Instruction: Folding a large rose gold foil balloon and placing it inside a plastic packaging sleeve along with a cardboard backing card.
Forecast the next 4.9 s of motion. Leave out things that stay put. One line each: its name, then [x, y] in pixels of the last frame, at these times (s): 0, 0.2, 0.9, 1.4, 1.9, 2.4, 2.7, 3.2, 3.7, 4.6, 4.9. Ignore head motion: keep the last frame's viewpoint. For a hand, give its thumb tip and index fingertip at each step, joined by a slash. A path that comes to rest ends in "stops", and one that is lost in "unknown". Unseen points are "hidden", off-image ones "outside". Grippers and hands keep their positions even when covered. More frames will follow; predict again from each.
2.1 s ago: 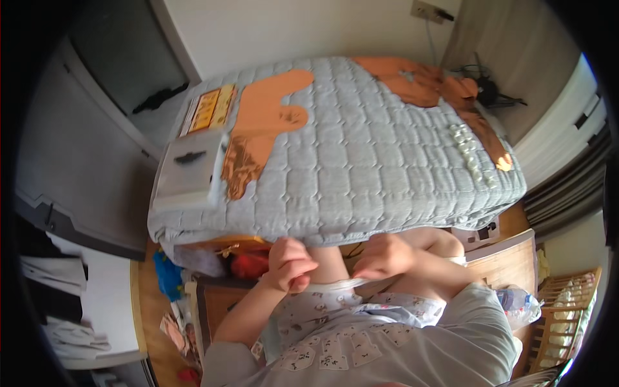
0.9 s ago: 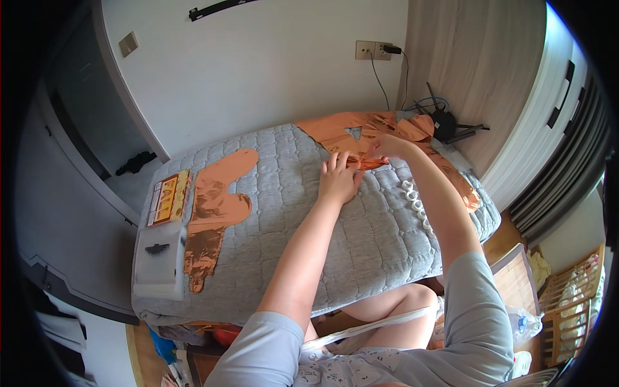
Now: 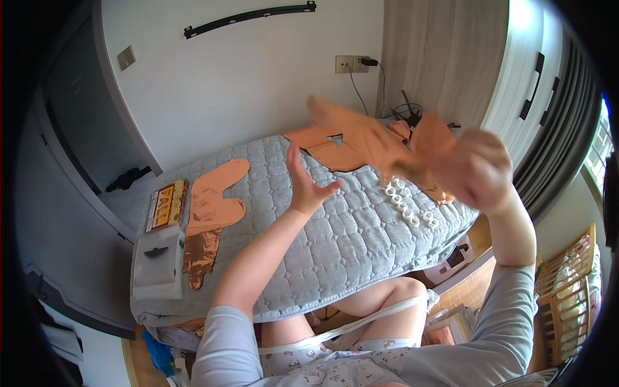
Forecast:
rose gold foil letter A balloon: [392, 150] [407, 261] [314, 242] [285, 245] [275, 242] stops
rose gold foil letter F balloon: [210, 208] [210, 208] [210, 208] [210, 208] [210, 208] [210, 208] [211, 213] [207, 215] [255, 120] [329, 213] [339, 223]
left hand: [345, 185]/[301, 141] [340, 228]/[302, 173] [268, 239]/[252, 208] [240, 253]/[234, 232] [211, 292]/[185, 281] [214, 294]/[190, 280] [215, 292]/[193, 278] [216, 285]/[185, 274] [251, 292]/[242, 277] [261, 260]/[256, 247] [259, 201]/[260, 190]
right hand: [434, 168]/[431, 163] [460, 304]/[469, 287] [335, 143]/[338, 126] [315, 235]/[318, 209] [251, 247]/[244, 235] [205, 281]/[209, 275] [197, 258]/[203, 256] [202, 218]/[206, 219] [301, 86]/[304, 82] [376, 270]/[377, 269] [385, 296]/[383, 294]

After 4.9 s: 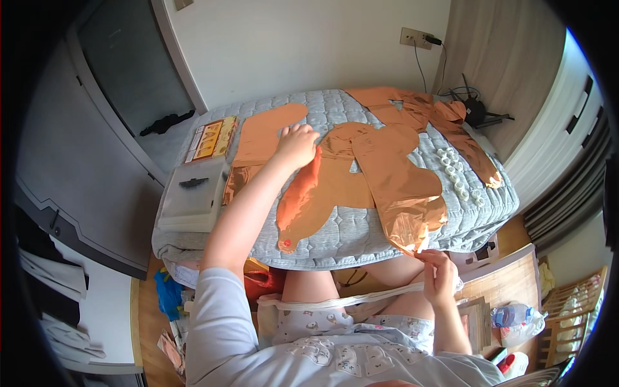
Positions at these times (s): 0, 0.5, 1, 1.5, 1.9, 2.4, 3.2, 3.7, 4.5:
rose gold foil letter F balloon: [395, 179] [397, 184] [389, 176] [393, 177] [395, 180] [383, 192] [365, 183] [384, 160] [384, 160]
left hand: [314, 146]/[316, 136] [316, 138]/[326, 128] [237, 254]/[253, 241] [259, 275]/[259, 273] [256, 275]/[255, 274] [298, 309]/[305, 297] [298, 236]/[294, 216] [306, 243]/[306, 225] [473, 195]/[476, 193]
right hand: [427, 262]/[425, 259] [427, 270]/[426, 266] [419, 257]/[421, 254] [424, 253]/[424, 249] [426, 255]/[424, 253] [386, 260]/[386, 244] [354, 188]/[359, 162] [455, 177]/[452, 165] [485, 186]/[481, 179]

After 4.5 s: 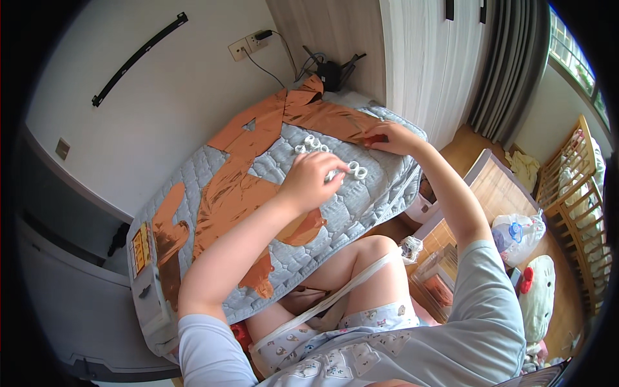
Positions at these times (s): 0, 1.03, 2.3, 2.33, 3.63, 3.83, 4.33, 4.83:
rose gold foil letter L balloon: [334, 121] [327, 110] [322, 111] [320, 111] [334, 52] [297, 81] [208, 184] [239, 214]
left hand: [341, 177]/[345, 172] [353, 140]/[349, 134] [355, 132]/[350, 125] [353, 131]/[349, 122] [303, 136]/[300, 102] [276, 146]/[272, 143] [192, 174]/[192, 162] [207, 189]/[210, 176]
right hand: [371, 145]/[365, 140] [366, 127]/[364, 128] [366, 128]/[365, 125] [365, 126]/[365, 123] outside outside [214, 229]/[215, 223] [252, 272]/[249, 266]

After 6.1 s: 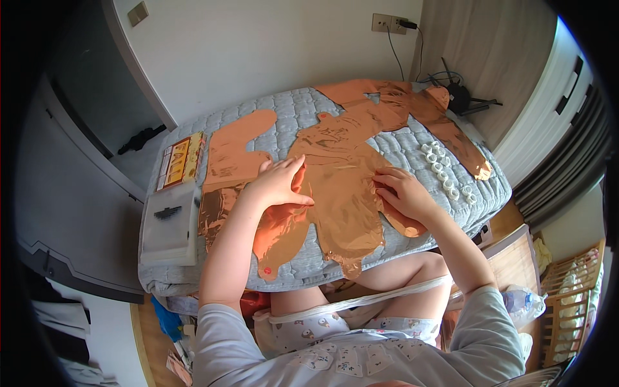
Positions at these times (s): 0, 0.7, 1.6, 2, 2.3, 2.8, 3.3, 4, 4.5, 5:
rose gold foil letter F balloon: [399, 215] [399, 215] [399, 215] [399, 215] [399, 215] [399, 215] [399, 215] [399, 215] [399, 215] [387, 186]
rose gold foil letter L balloon: [343, 184] [343, 184] [343, 184] [343, 184] [343, 184] [343, 184] [337, 181] [333, 186] [328, 193] [328, 193]
left hand: [311, 206]/[300, 157] [311, 179]/[295, 153] [313, 182]/[303, 147] [324, 203]/[322, 161] [323, 200]/[320, 159] [321, 201]/[318, 160] [320, 201]/[317, 161] [322, 201]/[321, 158] stops
right hand: [382, 191]/[377, 178] [385, 182]/[375, 174] [385, 182]/[376, 173] [388, 184]/[377, 175] [388, 184]/[377, 175] [380, 157]/[377, 155] [359, 110]/[374, 104] [314, 114]/[325, 100] [391, 169]/[402, 147] [383, 167]/[374, 165]

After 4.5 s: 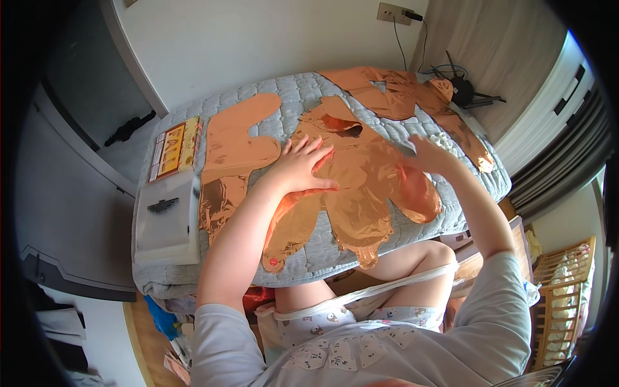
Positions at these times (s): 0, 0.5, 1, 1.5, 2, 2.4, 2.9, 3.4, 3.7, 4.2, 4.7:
rose gold foil letter A balloon: [298, 211] [302, 210] [297, 210] [298, 213] [308, 197] stops
rose gold foil letter F balloon: [414, 193] [407, 176] [349, 167] [350, 199] [351, 204] [351, 204] hidden hidden hidden hidden hidden
rose gold foil letter L balloon: [355, 179] [355, 179] [355, 179] [355, 179] [355, 179] [355, 179] [333, 147] [335, 139] [337, 137] [368, 164] [368, 164]
left hand: [335, 190]/[329, 145] [335, 190]/[331, 145] [330, 186]/[330, 146] [329, 188]/[330, 148] [328, 187]/[330, 147] [317, 150]/[323, 119] [349, 108]/[351, 99] [346, 116]/[340, 106] [346, 116]/[337, 103] [357, 108]/[354, 98] [368, 199]/[372, 189]
right hand: [400, 159]/[409, 137] [399, 157]/[387, 154] [363, 147]/[364, 135] [349, 155]/[350, 128] [338, 158]/[348, 127] [334, 158]/[345, 125] [332, 159]/[343, 129] [331, 160]/[343, 129] unknown

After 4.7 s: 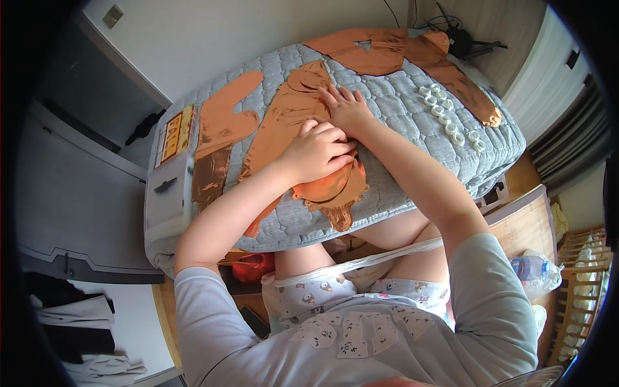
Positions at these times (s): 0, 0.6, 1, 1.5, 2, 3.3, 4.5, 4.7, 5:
left hand: [348, 160]/[352, 148] [345, 168]/[354, 149] [361, 190]/[364, 154] [279, 195]/[292, 173] [288, 172]/[296, 162] [323, 179]/[316, 134] [321, 220]/[323, 193] [289, 217]/[279, 194] [247, 205]/[230, 201]

